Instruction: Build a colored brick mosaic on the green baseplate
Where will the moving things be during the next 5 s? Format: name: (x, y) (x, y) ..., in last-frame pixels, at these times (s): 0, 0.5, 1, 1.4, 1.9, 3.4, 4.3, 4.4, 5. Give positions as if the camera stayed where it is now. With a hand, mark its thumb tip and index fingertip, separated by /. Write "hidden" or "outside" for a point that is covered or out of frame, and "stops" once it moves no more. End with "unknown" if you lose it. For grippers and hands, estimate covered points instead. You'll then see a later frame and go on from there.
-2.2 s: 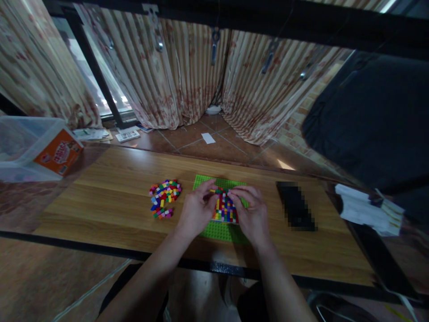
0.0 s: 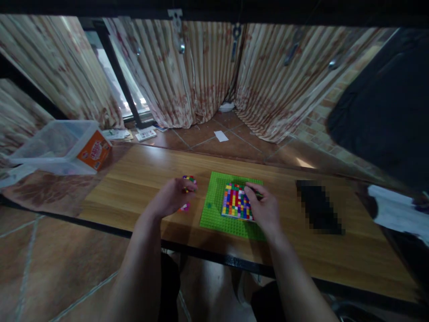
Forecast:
left hand: (194, 195)/(198, 195) (193, 204)/(193, 208) (208, 205)/(212, 209) (228, 191)/(236, 190) (236, 188)/(239, 191) (233, 191)/(236, 184) (233, 192)/(236, 184) (232, 191)/(233, 181) (185, 213)/(188, 207)
right hand: (246, 188)/(244, 185) (251, 187)/(248, 186) (254, 187)/(250, 185) (254, 187)/(250, 185) (257, 188)/(252, 184) (247, 187)/(245, 182) (240, 189)/(236, 185) stops

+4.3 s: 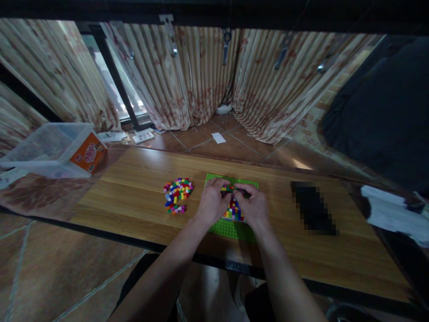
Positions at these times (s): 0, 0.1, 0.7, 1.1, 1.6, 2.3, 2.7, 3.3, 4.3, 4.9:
small white brick: hidden hidden hidden hidden (208, 187) (224, 190) (223, 188) (240, 185) (229, 189) hidden
left hand: (229, 194)/(231, 185) (227, 193)/(228, 183) (180, 215)/(183, 210) (181, 208)/(185, 208) (209, 188)/(209, 182) (223, 190)/(222, 187) (227, 189)/(225, 191) (217, 186)/(218, 191) (223, 191)/(227, 195) (224, 192)/(227, 195)
right hand: (236, 190)/(232, 186) (236, 191)/(232, 186) (236, 189)/(235, 187) (236, 189)/(234, 187) (226, 193)/(222, 187) (225, 194)/(220, 189) (226, 190)/(223, 188) (241, 186)/(236, 186) (233, 192)/(228, 192) (233, 195)/(226, 193)

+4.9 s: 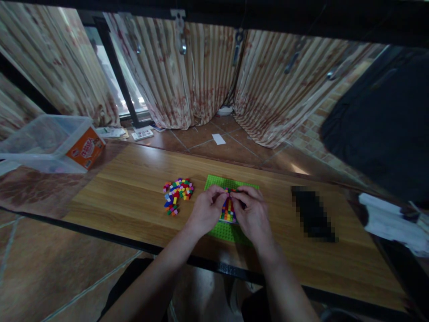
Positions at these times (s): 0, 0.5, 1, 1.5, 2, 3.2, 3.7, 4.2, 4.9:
small white brick: hidden hidden (233, 193) hidden hidden hidden (252, 194) (252, 194) hidden
left hand: (226, 195)/(228, 198) (222, 195)/(226, 195) (226, 194)/(230, 193) (229, 196)/(232, 194) (221, 196)/(230, 196) (222, 195)/(228, 195) (206, 174)/(222, 181) (214, 177)/(224, 179) (218, 196)/(226, 195)
right hand: (235, 198)/(227, 196) (239, 196)/(232, 192) (237, 196)/(230, 192) (232, 196)/(226, 194) (230, 195)/(224, 194) (234, 197)/(226, 195) (219, 199)/(216, 194) (223, 197)/(218, 196) (227, 193)/(225, 193)

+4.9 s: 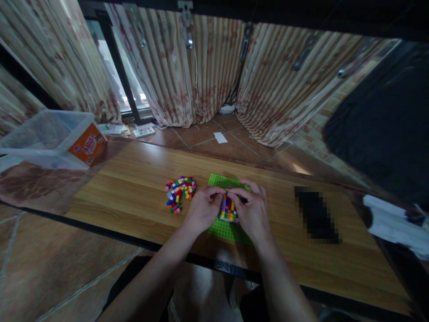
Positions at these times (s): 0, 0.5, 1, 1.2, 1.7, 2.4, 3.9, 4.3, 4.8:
small pink brick: hidden hidden hidden hidden hidden (210, 184) (228, 193) stops
left hand: (221, 195)/(230, 194) (223, 198)/(232, 196) (224, 199)/(234, 196) (224, 199)/(234, 197) (194, 188)/(197, 188) (212, 186)/(212, 188) (228, 194)/(228, 195) (231, 195)/(226, 192) (233, 189)/(227, 191)
right hand: (230, 192)/(228, 192) (237, 194)/(231, 192) (238, 198)/(226, 194) (239, 199)/(227, 195) (238, 199)/(228, 195) (239, 195)/(231, 190) (249, 192)/(244, 189) stops

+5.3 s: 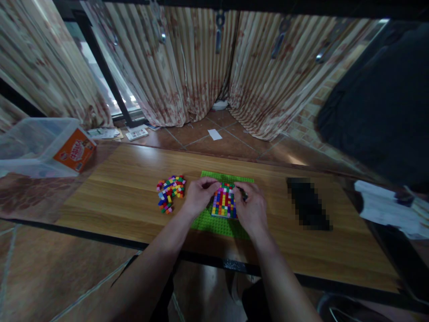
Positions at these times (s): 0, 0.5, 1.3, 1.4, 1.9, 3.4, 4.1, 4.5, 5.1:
small pink brick: hidden hidden (162, 186) (162, 186) hidden (226, 186) (218, 186) stops
left hand: (221, 184)/(220, 185) (220, 184)/(221, 187) (161, 190)/(161, 190) (161, 190)/(161, 191) (176, 177)/(176, 174) (224, 192)/(227, 185) (214, 190)/(219, 189) (214, 191)/(220, 192) (215, 193)/(219, 194)
right hand: (237, 188)/(232, 185) (236, 190)/(233, 186) (235, 190)/(234, 187) (235, 190)/(234, 187) (235, 189)/(232, 186) (237, 186)/(233, 187) (229, 191)/(221, 190) (222, 192)/(217, 191) (222, 191)/(218, 192)

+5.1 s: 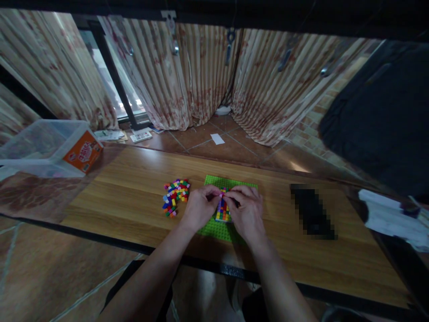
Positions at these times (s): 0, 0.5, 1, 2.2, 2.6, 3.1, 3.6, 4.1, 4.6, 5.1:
small orange brick: hidden hidden hidden hidden hidden hidden hidden hidden (167, 186) (200, 186)
left hand: (219, 198)/(223, 199) (218, 198)/(223, 199) (220, 198)/(224, 199) (223, 195)/(222, 197) (223, 191)/(222, 194) (224, 193)/(222, 193) (221, 191)/(219, 192) (164, 191)/(167, 183) (167, 189)/(172, 190) (201, 192)/(201, 192)

